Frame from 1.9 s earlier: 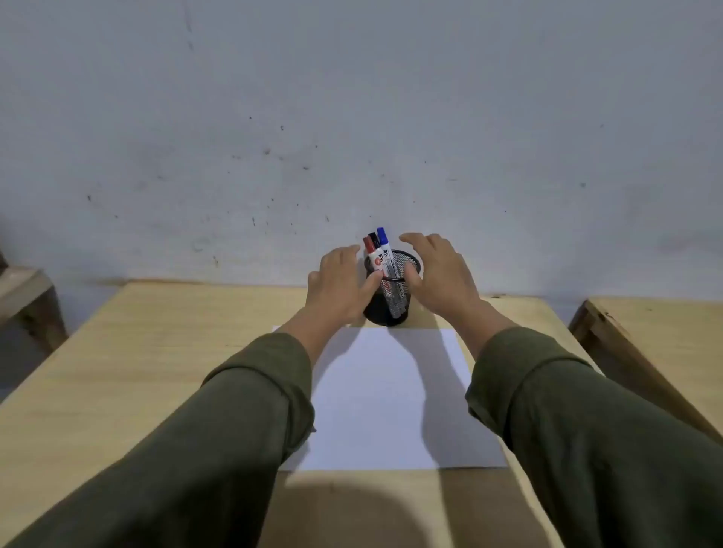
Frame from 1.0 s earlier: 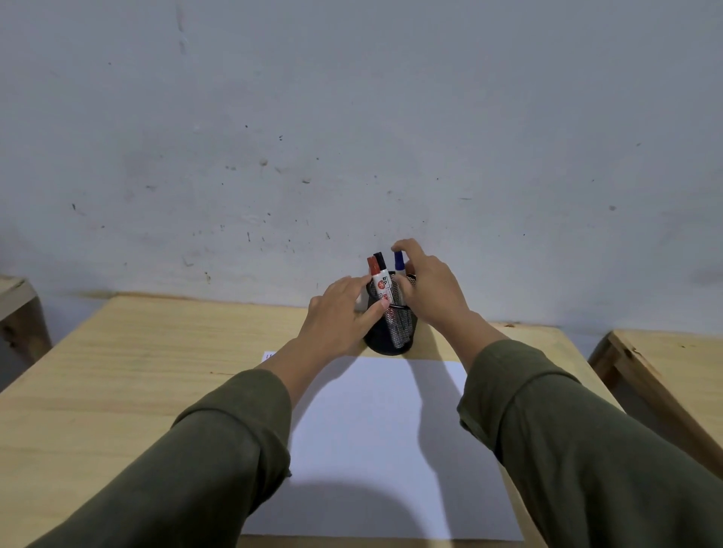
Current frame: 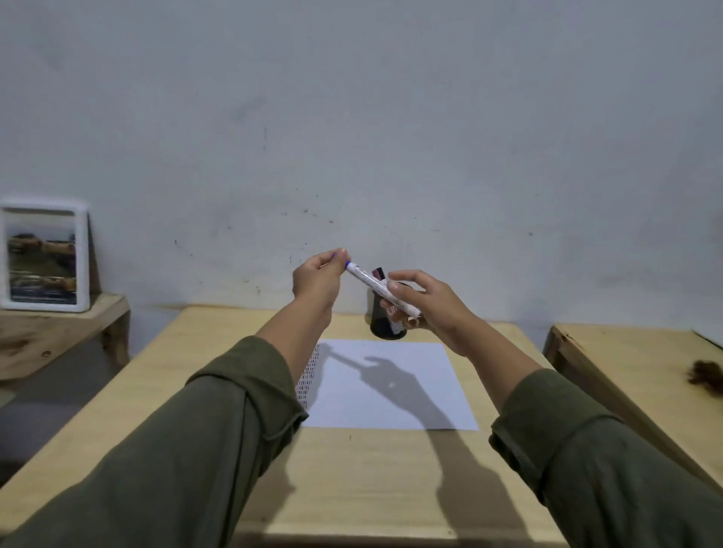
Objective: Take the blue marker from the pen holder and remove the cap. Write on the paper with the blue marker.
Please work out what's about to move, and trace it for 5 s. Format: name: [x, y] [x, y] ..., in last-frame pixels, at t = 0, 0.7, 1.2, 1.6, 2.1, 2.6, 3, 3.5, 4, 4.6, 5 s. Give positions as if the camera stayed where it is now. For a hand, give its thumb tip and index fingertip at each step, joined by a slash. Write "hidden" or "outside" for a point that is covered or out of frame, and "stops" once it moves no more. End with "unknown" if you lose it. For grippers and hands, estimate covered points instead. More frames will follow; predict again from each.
blue marker: [382, 289] [403, 276] [384, 288] [368, 326] [350, 366] [337, 393] [332, 400] [337, 400] [334, 402] [334, 402] [342, 395]
blue marker cap: [343, 263] [352, 253] [331, 272] [278, 333] [272, 377] [271, 384] stops
left hand: [349, 250]/[350, 255] [349, 254]/[363, 239] [327, 254]/[335, 268] [283, 325]/[283, 327] [280, 380]/[278, 377] [282, 412]/[252, 377] [287, 418]/[252, 376] [287, 418]/[251, 375] [288, 417]/[251, 375] [287, 418]/[251, 375] [275, 393]/[260, 366]
right hand: [388, 285]/[386, 277] [395, 257]/[380, 258] [374, 274]/[359, 275] [356, 315]/[343, 310] [334, 349]/[323, 357] [313, 396]/[307, 392] [306, 406]/[297, 404] [309, 404]/[307, 407] [305, 406]/[303, 407] [307, 407]/[303, 407] [313, 395]/[309, 394]

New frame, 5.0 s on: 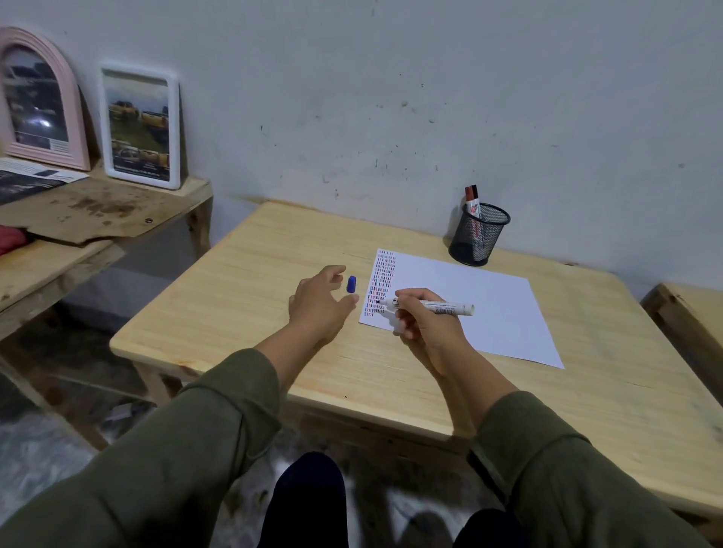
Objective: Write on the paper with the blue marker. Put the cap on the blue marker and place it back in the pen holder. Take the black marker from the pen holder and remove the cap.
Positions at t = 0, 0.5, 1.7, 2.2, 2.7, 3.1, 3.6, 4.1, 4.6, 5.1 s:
blue marker: [426, 306] [466, 277] [538, 223] [504, 218] [528, 180] [512, 177] [491, 212] [487, 220] stops
blue marker cap: [351, 284] [379, 265] [469, 208] [459, 185] [537, 139] [521, 147] [491, 187] stops
black marker: [478, 220] [478, 220] [478, 220] [478, 220] [478, 220] [478, 220] [478, 220] [478, 218] [485, 210] [500, 172]
black marker cap: [474, 191] [474, 191] [474, 191] [474, 191] [474, 191] [474, 191] [474, 191] [475, 190] [488, 179] [505, 125]
left hand: [356, 293]/[341, 265] [368, 260]/[377, 257] [460, 203]/[468, 219] [445, 185]/[460, 181] [480, 179]/[470, 173] [475, 201]/[453, 195] [472, 212]/[459, 206] [472, 217]/[463, 210] [473, 214]/[461, 208] [470, 146]/[467, 148]
right hand: [397, 301]/[392, 299] [430, 266]/[424, 267] [497, 212]/[481, 213] [491, 230]/[477, 195] [517, 183]/[546, 134] [505, 183]/[521, 133] [485, 213]/[484, 180] [479, 208]/[473, 179] [484, 187]/[485, 170] [500, 141]/[523, 102]

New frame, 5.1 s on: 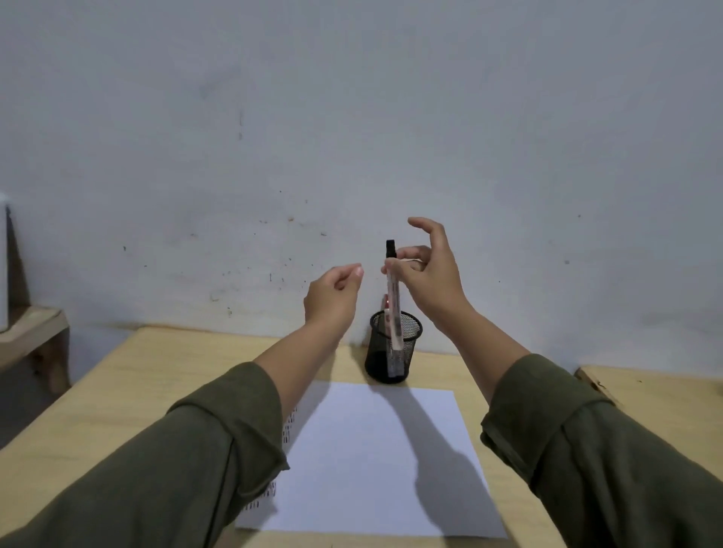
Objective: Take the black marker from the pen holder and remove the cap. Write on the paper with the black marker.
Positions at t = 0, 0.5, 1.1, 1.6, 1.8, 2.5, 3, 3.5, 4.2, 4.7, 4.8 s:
black marker: [394, 298] [359, 359] [422, 357] [436, 357] [427, 357] [385, 388] [343, 461] [320, 475] [314, 468] stops
black marker cap: [391, 249] [313, 311] [337, 334] [355, 319] [348, 322] [273, 357] [234, 465] stops
left hand: [361, 268]/[360, 266] [313, 282]/[315, 284] [338, 293]/[339, 326] [350, 315]/[364, 298] [343, 315]/[356, 306] [271, 335]/[271, 346] [240, 454]/[241, 451] [241, 485]/[227, 440] [247, 516]/[225, 438] stops
right hand: [389, 263]/[406, 223] [348, 363]/[359, 306] [407, 327]/[386, 329] [403, 323]/[391, 323] [393, 327]/[381, 328] [358, 368]/[350, 364] [314, 431]/[305, 448] [284, 475]/[275, 470] [280, 474]/[276, 487] stops

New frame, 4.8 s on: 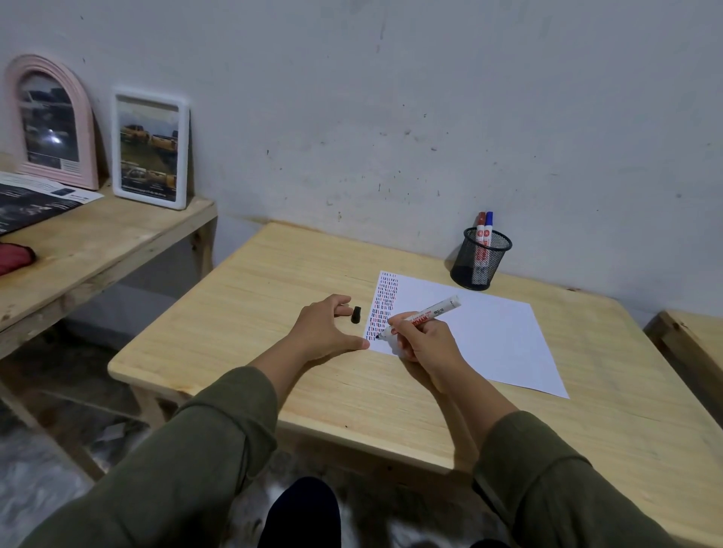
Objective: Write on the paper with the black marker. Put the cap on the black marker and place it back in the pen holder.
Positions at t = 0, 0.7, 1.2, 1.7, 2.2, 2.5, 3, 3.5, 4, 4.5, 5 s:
black marker: [419, 319] [432, 320] [486, 282] [517, 271] [527, 268] [528, 270] [474, 258] [497, 242] [507, 210] [501, 228] [482, 246]
black marker cap: [356, 314] [356, 309] [416, 259] [453, 251] [466, 247] [469, 246] [430, 228] [487, 200] [523, 178] [507, 201] [485, 218]
left hand: [369, 343]/[347, 296] [361, 316]/[362, 300] [411, 251]/[415, 252] [448, 244]/[451, 246] [466, 238]/[463, 244] [463, 240]/[465, 241] [423, 226]/[433, 215] [484, 205]/[480, 198] [479, 223]/[468, 215] [474, 243]/[463, 232] [474, 243]/[463, 232]
right hand: [394, 317]/[388, 329] [405, 319]/[397, 312] [456, 271]/[447, 264] [487, 259]/[475, 251] [491, 254]/[480, 251] [496, 251]/[481, 247] [483, 279]/[466, 248] [492, 241]/[503, 198] [506, 209]/[526, 161] [496, 230]/[506, 190] [480, 240]/[482, 207]

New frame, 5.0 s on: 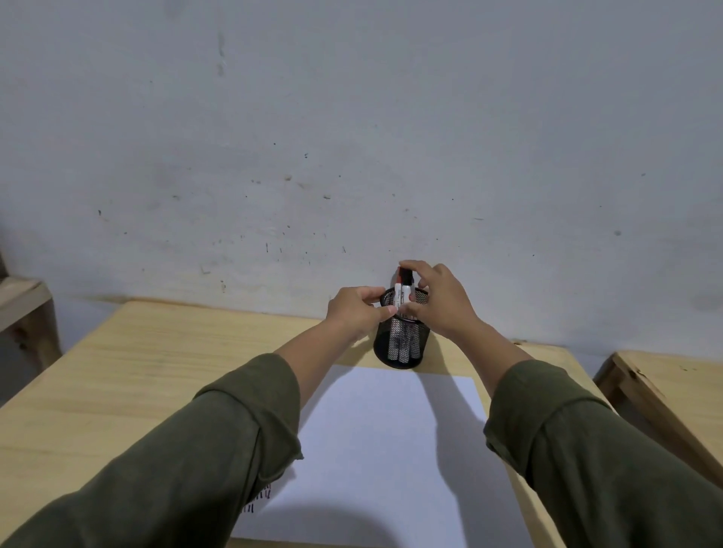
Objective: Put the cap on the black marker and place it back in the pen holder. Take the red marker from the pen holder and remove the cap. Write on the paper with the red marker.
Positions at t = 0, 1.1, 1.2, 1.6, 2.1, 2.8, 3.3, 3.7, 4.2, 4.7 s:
red marker: [395, 316] [407, 281] [422, 267] [420, 376] [408, 441] [419, 453] [360, 439] [329, 488] [309, 521] [300, 516]
red marker cap: [398, 277] [425, 246] [437, 216] [387, 285] [307, 339] [320, 329] [290, 357] [218, 407] [225, 462] [214, 465]
left hand: [395, 311]/[383, 293] [380, 276]/[376, 270] [377, 260]/[379, 256] [384, 264]/[397, 253] [322, 288]/[319, 324] [315, 311]/[332, 305] [287, 343]/[303, 338] [216, 381]/[221, 389] [229, 458]/[227, 449] [243, 521]/[215, 457]
right hand: [402, 306]/[401, 262] [420, 261]/[439, 224] [431, 236]/[460, 200] [388, 304]/[400, 262] [413, 352]/[374, 341] [386, 338]/[360, 341] [340, 365]/[308, 365] [316, 429]/[302, 421] [287, 462]/[282, 465] [286, 470]/[277, 477]

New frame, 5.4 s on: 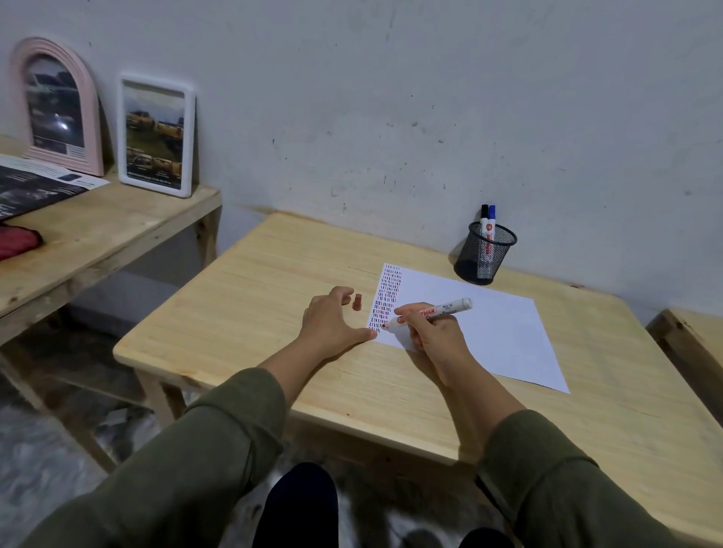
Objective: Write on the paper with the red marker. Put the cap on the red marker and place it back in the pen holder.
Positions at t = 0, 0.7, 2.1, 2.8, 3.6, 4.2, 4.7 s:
red marker: [428, 314] [426, 315] [503, 265] [534, 258] [537, 211] [507, 219] [492, 243]
red marker cap: [357, 302] [357, 302] [437, 251] [477, 234] [546, 169] [516, 189] [500, 214]
left hand: [376, 331]/[350, 290] [376, 331]/[349, 289] [431, 243]/[434, 246] [478, 227]/[476, 230] [495, 214]/[479, 202] [489, 231]/[473, 217] [488, 230]/[474, 218]
right hand: [407, 314]/[395, 314] [401, 316]/[393, 320] [475, 255]/[464, 249] [506, 236]/[492, 232] [533, 215]/[567, 172] [503, 224]/[519, 178] [493, 237]/[498, 206]

